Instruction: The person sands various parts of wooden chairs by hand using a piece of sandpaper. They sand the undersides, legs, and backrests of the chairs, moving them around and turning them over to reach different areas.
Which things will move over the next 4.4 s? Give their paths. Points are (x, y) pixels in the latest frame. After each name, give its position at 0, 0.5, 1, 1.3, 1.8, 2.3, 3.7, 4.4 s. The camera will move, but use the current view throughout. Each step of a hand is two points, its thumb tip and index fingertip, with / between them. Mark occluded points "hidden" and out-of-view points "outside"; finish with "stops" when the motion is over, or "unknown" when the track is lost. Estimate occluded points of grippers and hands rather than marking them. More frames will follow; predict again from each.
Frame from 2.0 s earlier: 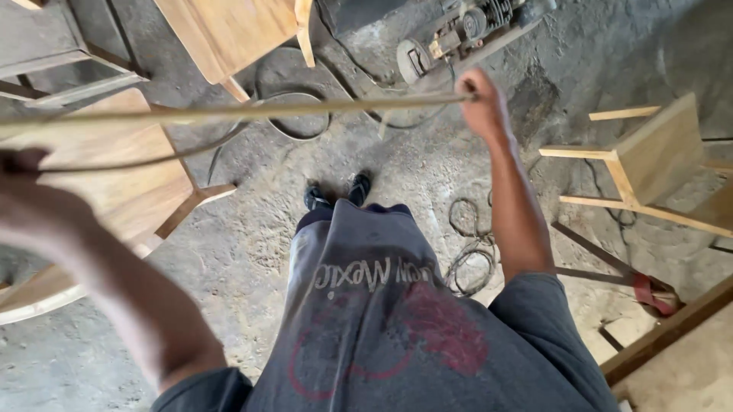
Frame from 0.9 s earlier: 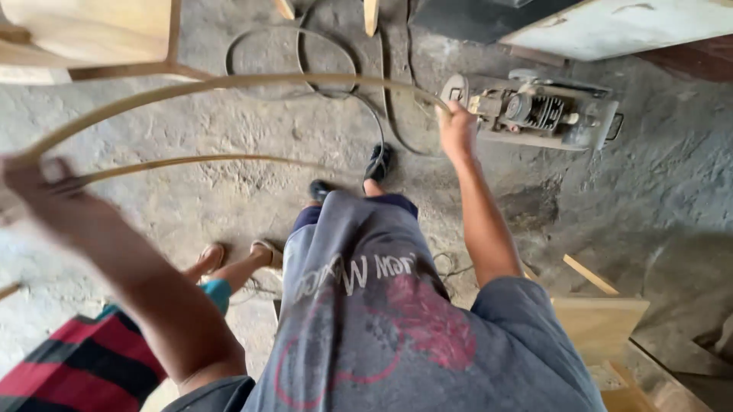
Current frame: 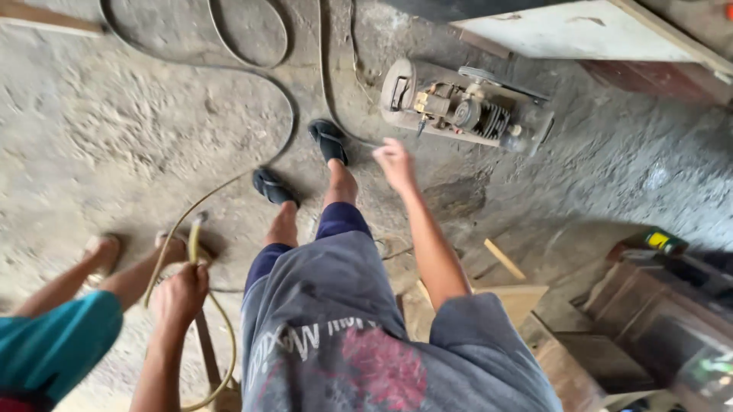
long yellowish air hose: (192, 254) (234, 289) (215, 260) (110, 239) outside outside outside outside
left hand: (204, 267)/(198, 272) (242, 293)/(241, 306) (222, 262)/(220, 275) (112, 236)/(117, 241) outside outside outside outside
right hand: (371, 153)/(381, 139) (410, 114)/(425, 104) (407, 127)/(421, 128) (290, 108)/(299, 97) outside outside outside outside

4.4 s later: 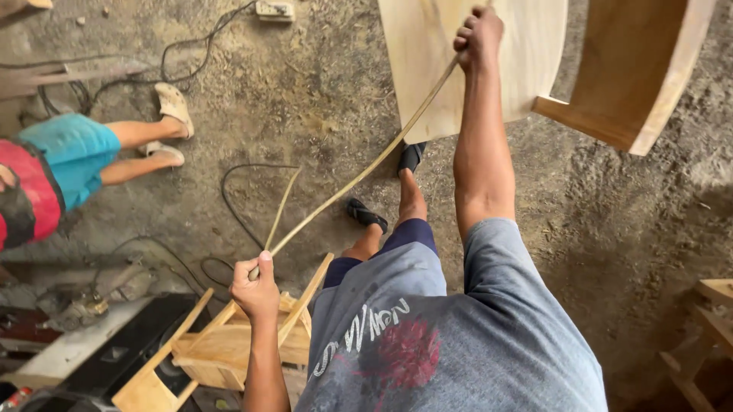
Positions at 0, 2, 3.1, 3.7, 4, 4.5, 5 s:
long yellowish air hose: (369, 169) (401, 71) (276, 271) (131, 348) (98, 373) (117, 358) (166, 353)
left hand: (263, 255)/(259, 263) (269, 124)/(250, 110) (203, 300)/(207, 308) (178, 357)/(176, 364) (148, 405)/outside (148, 381)/(146, 385) (184, 378)/(191, 382)
right hand: (479, 7)/(471, 7) outside (237, 182)/(244, 175) (96, 382)/(96, 384) (61, 380)/(61, 380) (96, 388)/(104, 385) (68, 326)/(75, 319)

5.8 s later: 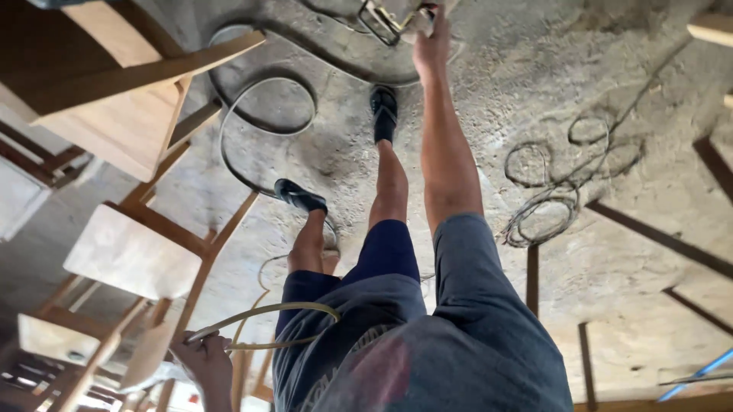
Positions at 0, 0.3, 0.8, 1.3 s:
long yellowish air hose: (275, 308) (300, 305) (246, 359) (308, 394)
left hand: (210, 333)/(193, 331) (254, 316)/(239, 310) (283, 354)/(261, 352) (265, 386)/(249, 373)
right hand: (420, 23)/outside (419, 23)/outside (276, 358)/(266, 331) (249, 397)/(240, 388)

